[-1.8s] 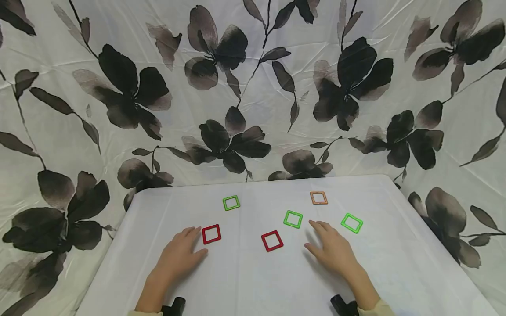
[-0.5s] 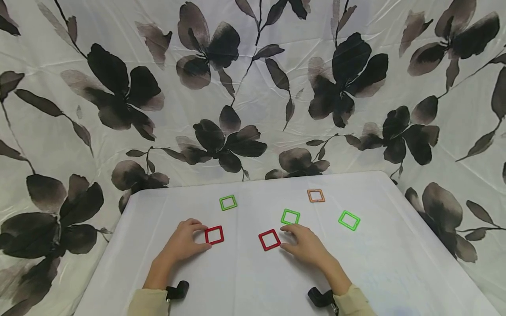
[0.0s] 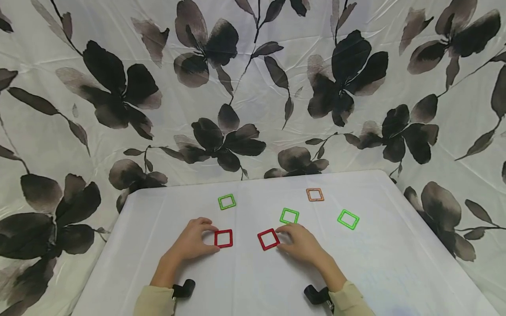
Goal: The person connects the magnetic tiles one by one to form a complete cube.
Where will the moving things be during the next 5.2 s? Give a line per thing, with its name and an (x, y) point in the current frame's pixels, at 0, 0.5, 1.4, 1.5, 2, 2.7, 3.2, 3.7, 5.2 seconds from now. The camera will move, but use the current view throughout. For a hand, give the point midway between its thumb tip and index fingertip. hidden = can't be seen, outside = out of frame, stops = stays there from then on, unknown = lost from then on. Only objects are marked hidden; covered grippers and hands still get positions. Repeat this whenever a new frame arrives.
red square magnetic tile: (224, 238) (235, 241) (246, 244) (247, 244) (250, 244) (250, 243) (251, 243) (251, 243) (255, 246)
red and green square magnetic tile: (268, 239) (268, 239) (272, 235) (273, 234) (274, 227) (266, 224) (256, 228) (252, 228) (251, 232)
left hand: (213, 238) (224, 241) (234, 243) (235, 243) (238, 242) stops
right hand: (270, 238) (269, 241) (269, 241) (269, 239) (270, 224) (264, 223) (254, 224) (249, 224) (247, 224)

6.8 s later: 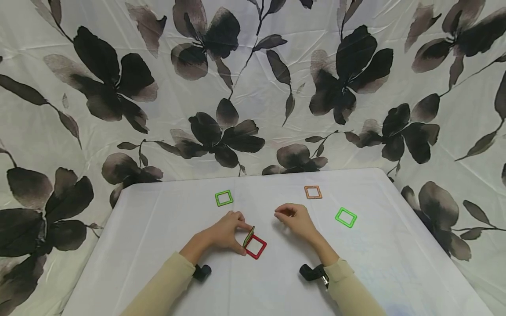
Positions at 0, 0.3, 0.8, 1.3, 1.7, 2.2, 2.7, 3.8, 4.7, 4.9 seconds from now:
green square magnetic tile: (287, 214) (287, 214) (287, 214) (287, 217) (280, 221) (270, 225) (261, 228) (255, 232) stops
right hand: (268, 213) (280, 213) (283, 219) (283, 223) (277, 220) (268, 222) (260, 224) (255, 227) stops

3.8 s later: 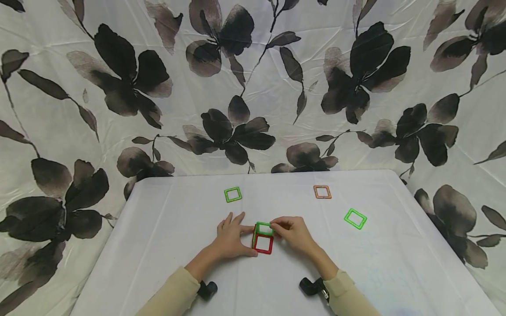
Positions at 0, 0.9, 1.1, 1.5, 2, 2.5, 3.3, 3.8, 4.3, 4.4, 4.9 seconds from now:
green square magnetic tile: (356, 219) (356, 219) (356, 219) (356, 219) (356, 219) (356, 219) (356, 218) (358, 218) (338, 214) (334, 215) (306, 217)
left hand: (250, 238) (247, 222) (248, 223) (246, 226) (245, 229) stops
right hand: (263, 225) (263, 222) (261, 222) (259, 222) (258, 221) (312, 208) (351, 224) (348, 225) (331, 219) (327, 218) (300, 219)

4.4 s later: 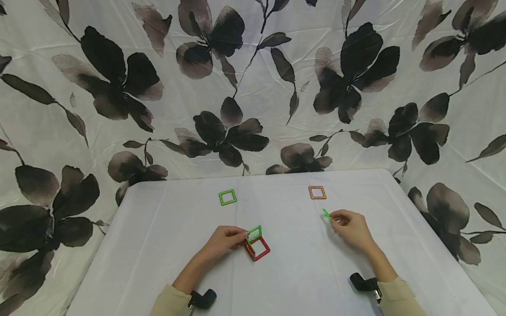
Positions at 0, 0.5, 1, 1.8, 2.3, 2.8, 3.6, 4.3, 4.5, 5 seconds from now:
green square magnetic tile: (328, 215) (300, 218) (280, 227) (269, 236) (265, 237) (265, 237) (265, 233) stops
right hand: (322, 218) (295, 220) (276, 225) (265, 234) (263, 237) (262, 237) (263, 232) (263, 230) (263, 229) (261, 226)

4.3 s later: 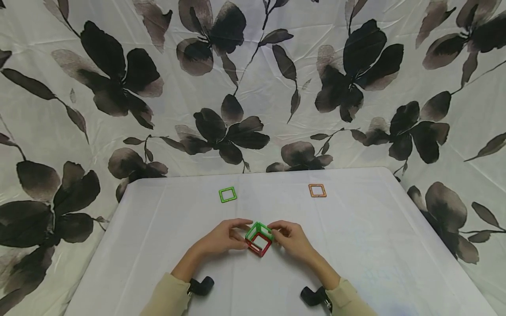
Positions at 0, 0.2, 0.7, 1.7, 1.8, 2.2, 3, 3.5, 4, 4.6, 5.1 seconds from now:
red and green square magnetic tile: (255, 248) (255, 247) (257, 248) (261, 246) (262, 245) (263, 243) stops
green square magnetic tile: (265, 232) (264, 231) (263, 229) (262, 226) (263, 226) (263, 224) stops
orange and blue square magnetic tile: (317, 190) (317, 190) (317, 190) (317, 190) (317, 190) (317, 191) (319, 194) (308, 204) (295, 215) (285, 221) (277, 226)
right hand: (262, 228) (262, 228) (261, 225) (284, 199) (294, 194) (315, 193) (312, 198) (302, 204) (288, 212) (279, 217) (273, 222)

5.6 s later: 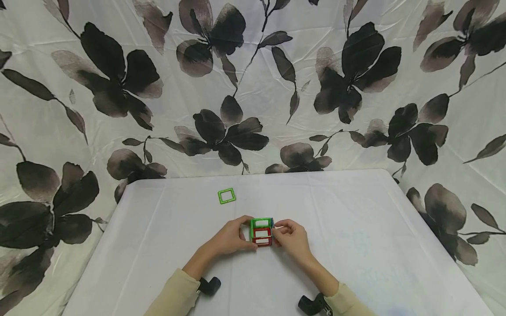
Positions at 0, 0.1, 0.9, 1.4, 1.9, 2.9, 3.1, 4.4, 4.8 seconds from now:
lime green square magnetic tile: (226, 196) (226, 196) (226, 196) (226, 196) (226, 196) (226, 196) (227, 196) (239, 208) (247, 218)
left hand: (250, 232) (250, 232) (251, 232) (251, 233) (252, 232) (215, 194) (216, 193) (230, 209) (237, 218)

